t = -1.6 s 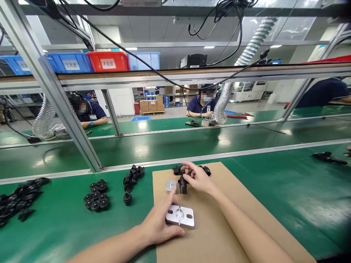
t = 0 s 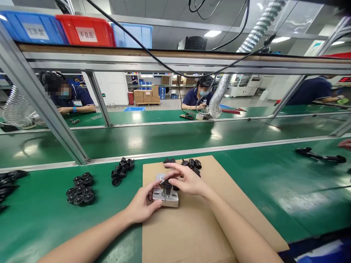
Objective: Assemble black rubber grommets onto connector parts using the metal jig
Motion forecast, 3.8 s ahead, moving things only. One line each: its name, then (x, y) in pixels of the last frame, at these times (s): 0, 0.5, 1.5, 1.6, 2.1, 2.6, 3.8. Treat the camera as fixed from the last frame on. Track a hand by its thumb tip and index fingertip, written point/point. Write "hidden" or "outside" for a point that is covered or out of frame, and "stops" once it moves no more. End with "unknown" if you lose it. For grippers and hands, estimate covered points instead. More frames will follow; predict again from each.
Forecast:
slotted metal jig base: (166, 197) (166, 197) (165, 198) (165, 198) (165, 199) (167, 204) (153, 194)
black connector with grommet: (167, 186) (164, 189) (164, 190) (164, 187) (164, 189) (168, 201) hidden
left hand: (162, 202)/(162, 181) (163, 203)/(162, 182) (162, 200)/(162, 181) (162, 199)/(161, 180) (162, 198)/(161, 180) (164, 218)/(167, 194) (157, 198)/(151, 172)
right hand: (171, 181)/(164, 166) (168, 184)/(161, 169) (167, 187)/(160, 172) (167, 192)/(160, 172) (168, 193)/(159, 174) (168, 183)/(162, 175) (160, 190)/(153, 182)

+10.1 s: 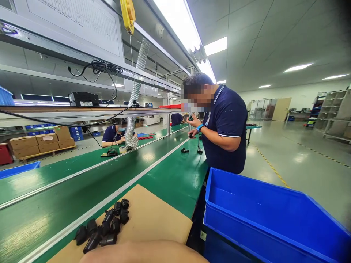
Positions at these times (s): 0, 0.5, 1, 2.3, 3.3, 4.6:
black connector with grommet: hidden (90, 252) outside hidden hidden hidden

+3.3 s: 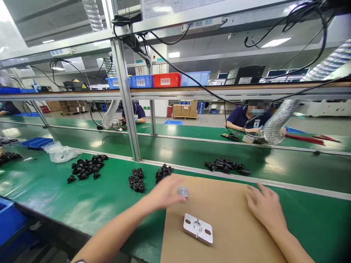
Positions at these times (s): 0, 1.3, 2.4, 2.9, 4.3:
round black rubber grommet: hidden (142, 190) (163, 185) (164, 184) (164, 179)
left hand: (186, 203)/(184, 182) (145, 193)/(146, 189) (168, 189)/(166, 183) (169, 185)/(169, 179) (167, 181)/(169, 173)
right hand: (246, 193)/(245, 187) (170, 185)/(168, 177) (184, 183)/(174, 172) (176, 184)/(173, 179) (172, 176)/(164, 175)

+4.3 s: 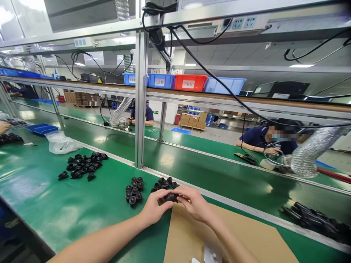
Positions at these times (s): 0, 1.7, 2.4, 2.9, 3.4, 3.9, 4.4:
round black rubber grommet: (167, 198) (160, 195) (168, 196) (169, 195) (165, 213) (169, 215) (169, 215)
black connector part: (174, 197) hidden (175, 198) (176, 196) (166, 208) (170, 210) (170, 210)
round black rubber grommet: hidden hidden hidden hidden hidden (140, 196) (152, 193)
black connector part: hidden hidden hidden hidden hidden (171, 181) (184, 180)
left hand: (172, 203)/(176, 193) (174, 202)/(171, 191) (171, 202)/(170, 191) (171, 201)/(171, 190) (170, 220)/(174, 200) (139, 204)/(146, 190) (152, 199)/(153, 194)

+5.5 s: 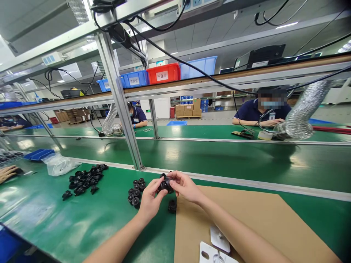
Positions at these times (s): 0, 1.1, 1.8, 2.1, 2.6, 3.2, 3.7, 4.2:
right hand: (169, 182)/(166, 177) (169, 188)/(165, 182) (169, 189)/(163, 183) (170, 190)/(164, 184) (169, 189)/(166, 183) (168, 188)/(167, 186) (168, 188)/(165, 185) (170, 190)/(165, 185)

